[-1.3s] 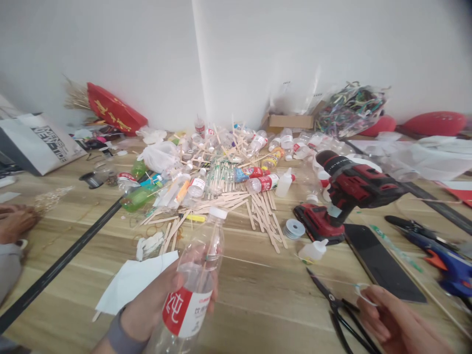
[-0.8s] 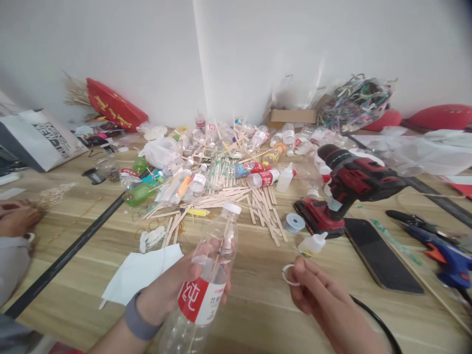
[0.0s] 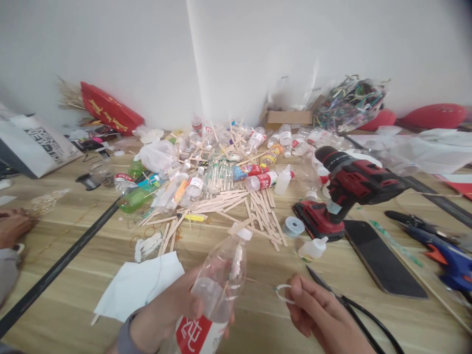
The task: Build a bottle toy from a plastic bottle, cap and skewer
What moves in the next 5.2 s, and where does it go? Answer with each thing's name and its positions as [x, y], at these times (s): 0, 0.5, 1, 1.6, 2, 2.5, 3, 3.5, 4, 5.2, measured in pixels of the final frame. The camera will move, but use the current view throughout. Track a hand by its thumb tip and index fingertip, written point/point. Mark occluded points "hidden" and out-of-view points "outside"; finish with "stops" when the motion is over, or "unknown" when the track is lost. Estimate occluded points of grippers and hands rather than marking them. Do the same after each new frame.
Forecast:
clear plastic bottle with red label: [210, 310] [217, 311] [210, 315] [208, 320] [203, 316] [214, 290] [230, 260] [226, 263] [227, 266] [207, 276]
white plastic pull ring on string: [286, 293] [274, 293] [290, 296] [287, 294] [289, 295] [260, 281] hidden hidden hidden [280, 247]
wooden skewer: [215, 313] [218, 316] [213, 321] [210, 326] [205, 325] [214, 313] [237, 280] [236, 283] [237, 285] [208, 296]
left hand: [199, 312]/[235, 276] [215, 303]/[242, 271] [211, 310]/[239, 274] [208, 303]/[234, 271] [201, 296]/[233, 270] [215, 260]/[240, 245] [225, 240]/[237, 224] [220, 242]/[232, 224] [217, 240]/[233, 220] [203, 246]/[229, 236]
right hand: [287, 283]/[293, 313] [277, 279]/[280, 306] [297, 287]/[304, 315] [289, 287]/[296, 316] [290, 284]/[297, 315] [260, 280]/[259, 295] [239, 351]/outside [248, 353]/outside outside [289, 243]/[288, 256]

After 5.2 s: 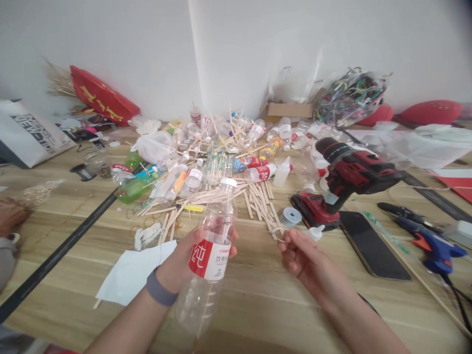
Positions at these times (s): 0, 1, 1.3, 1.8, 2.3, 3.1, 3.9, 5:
clear plastic bottle with red label: [209, 260] [202, 267] [211, 268] [222, 279] [223, 283] [221, 260] [230, 239] [229, 238]
white plastic pull ring on string: [280, 234] [337, 260] [306, 256] hidden hidden [244, 264] hidden hidden
wooden skewer: [210, 277] [202, 285] [210, 285] [219, 298] [222, 296] [221, 279] [238, 262] [237, 263]
left hand: [205, 231]/[230, 223] [198, 240]/[225, 233] [209, 241]/[235, 234] [220, 254]/[246, 241] [221, 257]/[253, 249] [220, 233]/[239, 227] [224, 217]/[233, 209] [224, 215]/[234, 212]
right hand: [288, 230]/[287, 243] [339, 251]/[344, 273] [313, 251]/[314, 273] [279, 241]/[276, 242] [256, 251]/[250, 257] [260, 272]/[259, 253] [246, 333]/[252, 330] [245, 341]/[244, 339]

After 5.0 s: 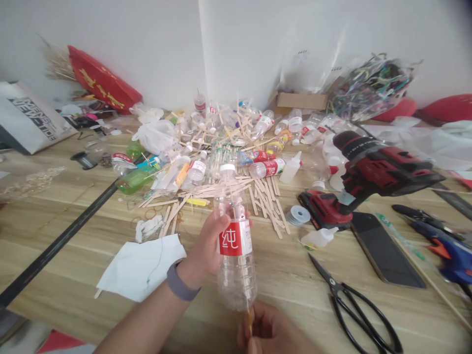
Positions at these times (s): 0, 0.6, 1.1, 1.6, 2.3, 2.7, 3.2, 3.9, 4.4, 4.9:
clear plastic bottle with red label: [235, 237] [231, 238] [231, 237] [228, 233] [212, 247] [204, 272] [215, 280] [183, 292] [179, 287] [185, 287]
white plastic pull ring on string: hidden hidden hidden hidden [268, 232] [302, 260] [286, 271] hidden hidden hidden
wooden skewer: [240, 262] [239, 262] [237, 260] [236, 257] [215, 270] [204, 288] [214, 295] [187, 297] [182, 297] [187, 297]
left hand: [230, 213]/[241, 209] [223, 212]/[237, 209] [223, 211]/[236, 207] [219, 207]/[235, 200] [207, 220]/[231, 212] [197, 249]/[229, 234] [215, 267]/[243, 241] [173, 278]/[212, 244] [168, 270]/[206, 243] [175, 267]/[211, 243]
right hand: [249, 346]/[246, 339] [253, 329]/[240, 346] unknown

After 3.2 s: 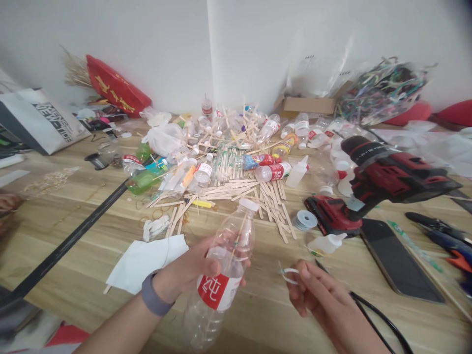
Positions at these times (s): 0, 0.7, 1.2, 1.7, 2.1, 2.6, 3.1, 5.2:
clear plastic bottle with red label: [221, 280] [190, 290] [187, 285] [192, 286] [197, 288] [204, 295] [199, 291] [199, 286]
white plastic pull ring on string: [292, 275] hidden hidden hidden [305, 279] [255, 265] [288, 271] hidden
wooden skewer: [221, 294] [194, 295] [189, 294] [194, 296] [199, 297] [206, 303] [201, 300] [201, 297]
left hand: [222, 267]/[248, 243] [181, 275]/[218, 245] [176, 267]/[212, 243] [183, 265]/[216, 244] [187, 268]/[222, 242] [200, 276]/[232, 252] [189, 270]/[222, 246] [195, 263]/[227, 247]

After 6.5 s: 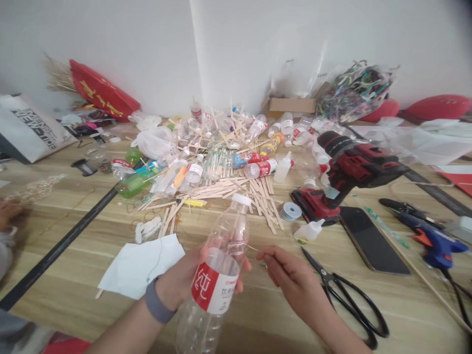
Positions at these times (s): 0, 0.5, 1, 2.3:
clear plastic bottle with red label: [215, 281] [203, 272] [212, 250] [220, 243]
wooden skewer: [216, 294] [206, 291] [215, 274] [229, 268]
left hand: [206, 246]/[242, 246] [195, 235]/[234, 233] [207, 220]/[225, 222] [208, 215]/[225, 212]
right hand: [265, 254]/[258, 262] [284, 263]/[277, 269] [274, 278]/[266, 260] [245, 329]/[237, 348]

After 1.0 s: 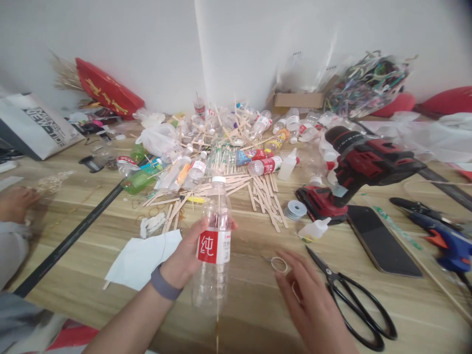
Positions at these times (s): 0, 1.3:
clear plastic bottle with red label: [214, 246] [222, 240]
wooden skewer: [218, 269] [231, 264]
left hand: [209, 216]/[227, 219] [210, 212]/[228, 209]
right hand: [276, 276]/[269, 258] [246, 325]/[239, 342]

